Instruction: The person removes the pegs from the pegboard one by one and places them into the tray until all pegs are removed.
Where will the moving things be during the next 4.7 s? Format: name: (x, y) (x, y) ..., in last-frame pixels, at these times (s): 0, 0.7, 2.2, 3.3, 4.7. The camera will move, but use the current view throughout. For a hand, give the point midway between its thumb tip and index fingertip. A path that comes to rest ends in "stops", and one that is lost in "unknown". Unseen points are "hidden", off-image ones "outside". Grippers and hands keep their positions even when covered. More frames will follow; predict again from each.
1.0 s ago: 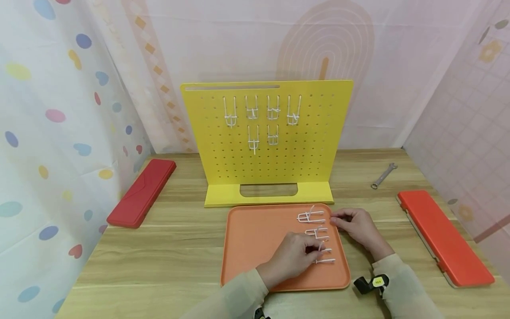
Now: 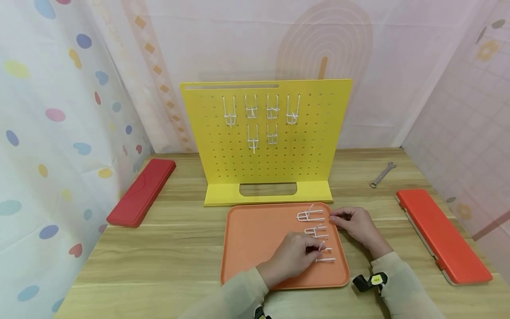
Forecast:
left hand: (311, 250) (309, 236) (225, 116) (223, 114) (217, 121)

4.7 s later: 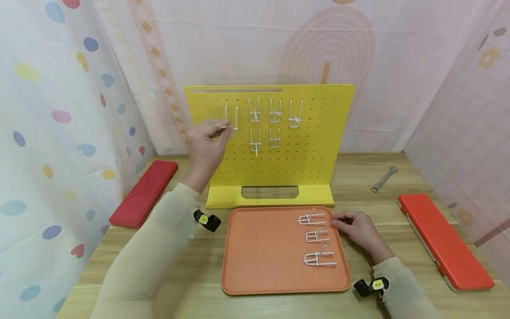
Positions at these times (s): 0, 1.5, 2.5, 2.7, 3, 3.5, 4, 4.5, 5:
white wire peg hook: (231, 121) (255, 195) (282, 214) stops
left hand: (220, 124) (241, 192) (272, 208) (272, 209) stops

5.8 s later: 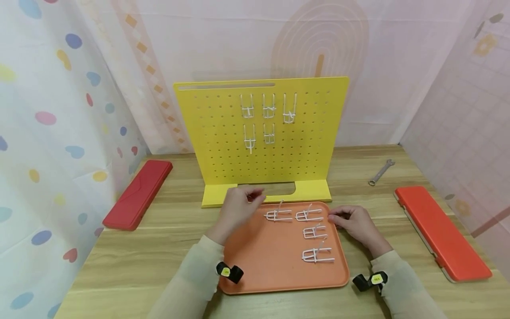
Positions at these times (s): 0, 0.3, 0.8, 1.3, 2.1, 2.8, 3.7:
left hand: (253, 193) (235, 177) (227, 159) (230, 135) (240, 115) (241, 114) (239, 110)

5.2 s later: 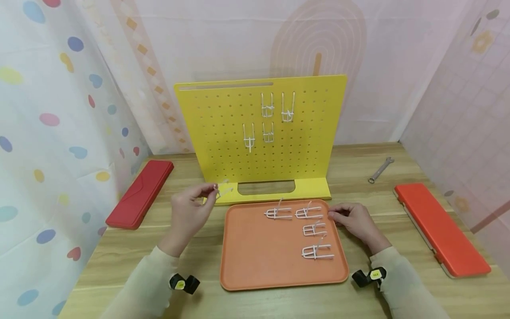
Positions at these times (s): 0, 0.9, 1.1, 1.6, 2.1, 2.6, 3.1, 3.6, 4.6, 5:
white wire peg hook: (223, 191) (267, 222) (275, 226) (285, 227) stops
left hand: (206, 188) (255, 217) (263, 220) (275, 222) (274, 224) (273, 226) (273, 227) (272, 228) (253, 197) (233, 155)

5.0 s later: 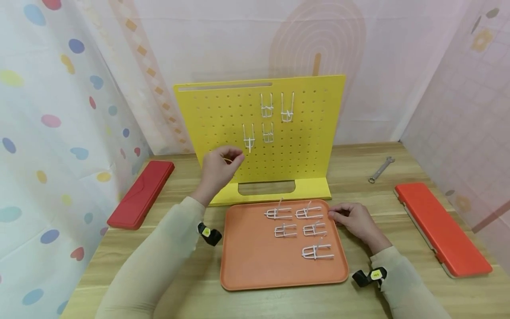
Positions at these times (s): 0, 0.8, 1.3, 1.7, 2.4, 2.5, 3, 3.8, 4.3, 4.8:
white wire peg hook: (249, 138) (249, 139) (249, 139) (249, 139) (249, 139) (249, 139) (248, 139) (248, 139) (247, 143) (241, 171)
left hand: (233, 155) (240, 144) (242, 144) (242, 144) (242, 140) (242, 140) (241, 141) (241, 143) (238, 148) (228, 174)

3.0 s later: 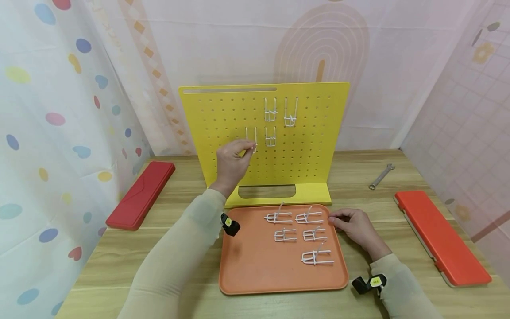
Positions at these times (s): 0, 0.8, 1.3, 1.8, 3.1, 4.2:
white wire peg hook: (251, 142) (251, 142) (250, 146) (243, 174) (267, 246) (287, 253)
left hand: (244, 144) (244, 146) (240, 150) (230, 176) (255, 240) (275, 246)

